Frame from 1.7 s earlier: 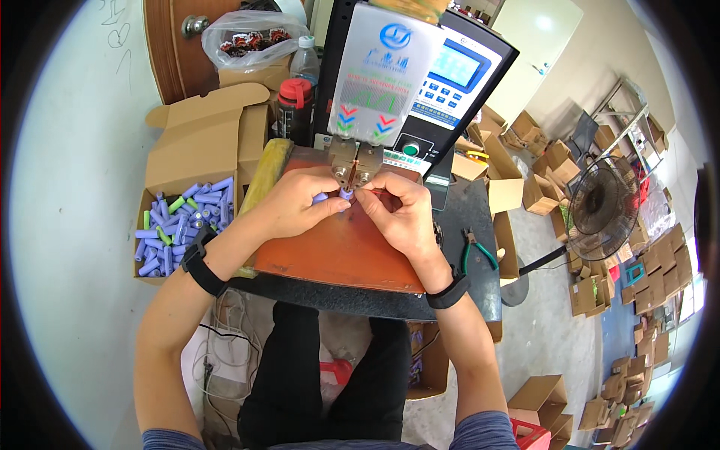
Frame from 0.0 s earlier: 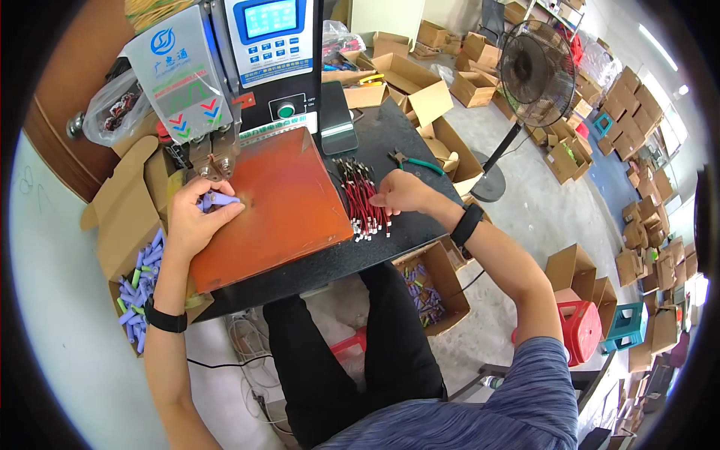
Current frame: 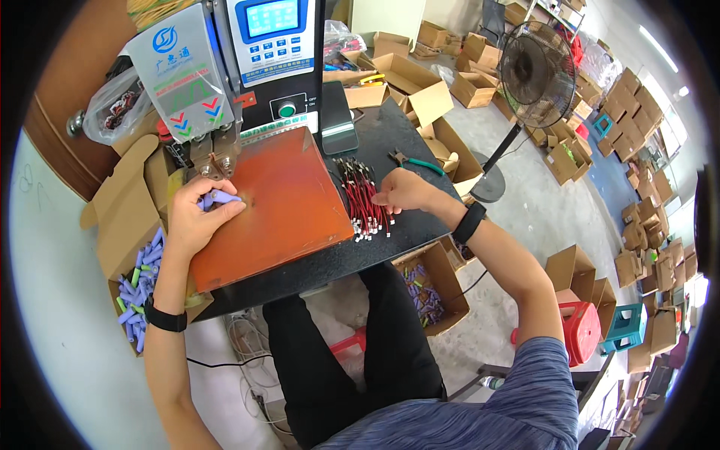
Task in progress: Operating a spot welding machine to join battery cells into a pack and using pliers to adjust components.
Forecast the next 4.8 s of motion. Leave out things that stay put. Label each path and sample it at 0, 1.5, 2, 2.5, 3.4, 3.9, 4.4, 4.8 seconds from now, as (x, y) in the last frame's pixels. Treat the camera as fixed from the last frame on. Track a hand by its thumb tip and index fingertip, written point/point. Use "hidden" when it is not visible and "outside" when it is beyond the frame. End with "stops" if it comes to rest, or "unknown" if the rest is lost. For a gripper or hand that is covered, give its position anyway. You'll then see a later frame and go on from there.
purple battery cell: (227, 198) (243, 187) (243, 188) (242, 188) (239, 186) stops
red and black wire lead: hidden (268, 163) (261, 170) (260, 171) (269, 161) (257, 164) (253, 189) (254, 191)
left hand: (236, 208)/(227, 195) (243, 201)/(241, 185) (241, 200)/(242, 189) (241, 200)/(238, 193) (236, 192)/(234, 185) (240, 194)/(237, 187) (244, 195)/(236, 194) (244, 193)/(234, 195)
right hand: (375, 201)/(387, 206) (259, 166)/(255, 164) (254, 177)/(250, 172) (252, 179)/(248, 172) (258, 171)/(256, 161) (256, 159)/(255, 157) (255, 172)/(253, 168) (256, 175)/(253, 170)

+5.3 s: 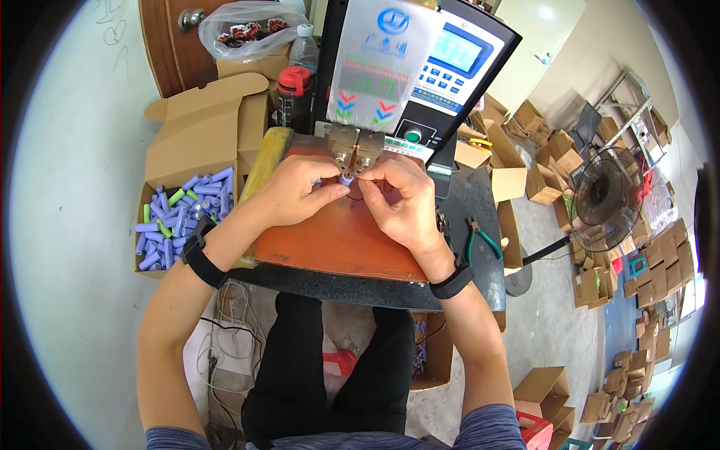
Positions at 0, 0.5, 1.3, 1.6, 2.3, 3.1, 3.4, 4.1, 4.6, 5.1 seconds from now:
purple battery cell: hidden hidden (311, 160) (312, 164) (326, 182) (331, 184) (339, 182) (344, 183) stops
red and black wire lead: hidden hidden hidden hidden hidden (464, 216) (476, 236) (392, 168) (387, 180) (377, 181)
left hand: (344, 191)/(339, 183) (341, 192)/(340, 185) (326, 159)/(337, 143) (331, 165)/(336, 148) (341, 196)/(340, 185) (337, 201)/(339, 187) (341, 200)/(343, 185) stops
right hand: (366, 182)/(368, 178) (367, 182)/(370, 179) (441, 250)/(445, 258) (441, 245)/(445, 256) (448, 243)/(453, 253) (474, 225)/(474, 228) (479, 228)/(472, 220) (398, 171)/(388, 165) (373, 180)/(374, 176) (368, 182)/(369, 178)

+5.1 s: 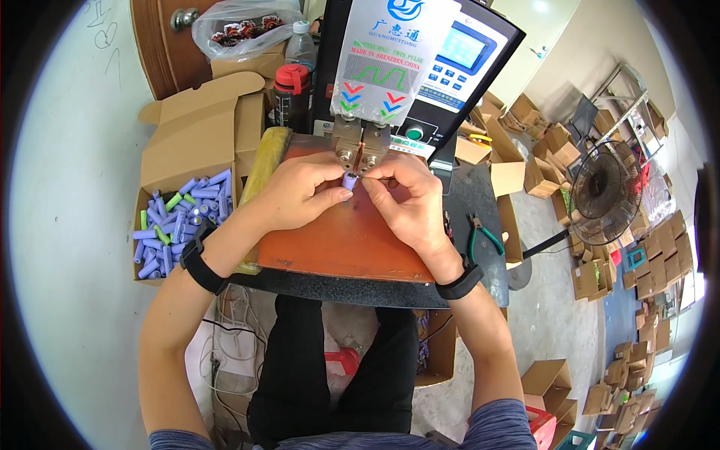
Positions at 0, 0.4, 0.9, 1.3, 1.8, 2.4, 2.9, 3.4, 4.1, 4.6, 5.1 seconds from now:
purple battery cell: (350, 181) (349, 181) (338, 170) (335, 169) (350, 181) (351, 180) (348, 179) (348, 178) (350, 181) (345, 182) (344, 179)
red and black wire lead: (380, 180) (379, 180) (394, 177) (377, 170) (365, 186) (366, 187) (364, 187) (365, 187) (373, 192) (365, 191) (363, 189)
left hand: (347, 196)/(342, 184) (346, 195)/(344, 182) (342, 180)/(337, 172) (338, 176)/(330, 169) (354, 194)/(344, 181) (353, 193)/(346, 180) (351, 193)/(340, 183) (350, 192)/(343, 182) (344, 197)/(351, 181) (343, 191)/(347, 180) (338, 191)/(344, 178)
right hand: (371, 182)/(372, 178) (368, 182)/(371, 177) (380, 171)/(383, 164) (385, 165)/(383, 158) (373, 176)/(375, 173) (368, 179)/(373, 175) (365, 179)/(372, 176) (366, 180)/(371, 176) (366, 191)/(372, 190) stops

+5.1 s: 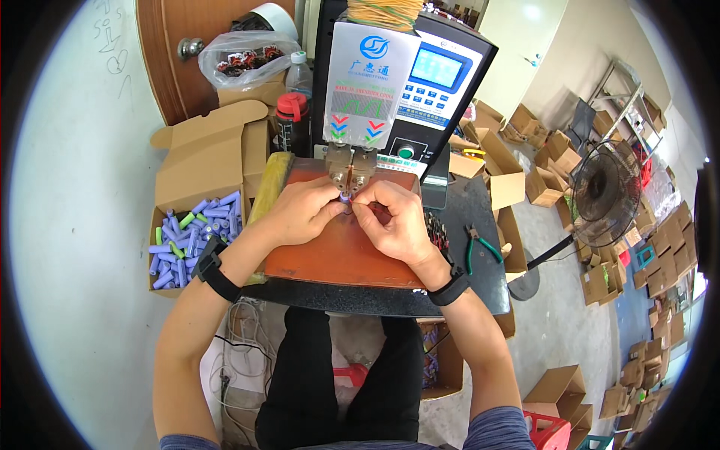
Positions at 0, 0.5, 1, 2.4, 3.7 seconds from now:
purple battery cell: (344, 198) (442, 257) hidden hidden hidden
purple battery cell: hidden (305, 208) (304, 192) (356, 207) (347, 199)
red and black wire lead: (360, 206) (457, 254) hidden hidden hidden
left hand: (339, 209)/(344, 197) (318, 178)/(332, 172) (331, 202)/(315, 191) (348, 212)/(355, 196) (348, 213)/(342, 203)
right hand: (359, 208)/(364, 208) (461, 258)/(460, 259) (447, 262)/(454, 266) (378, 184)/(374, 179) (363, 198)/(364, 194)

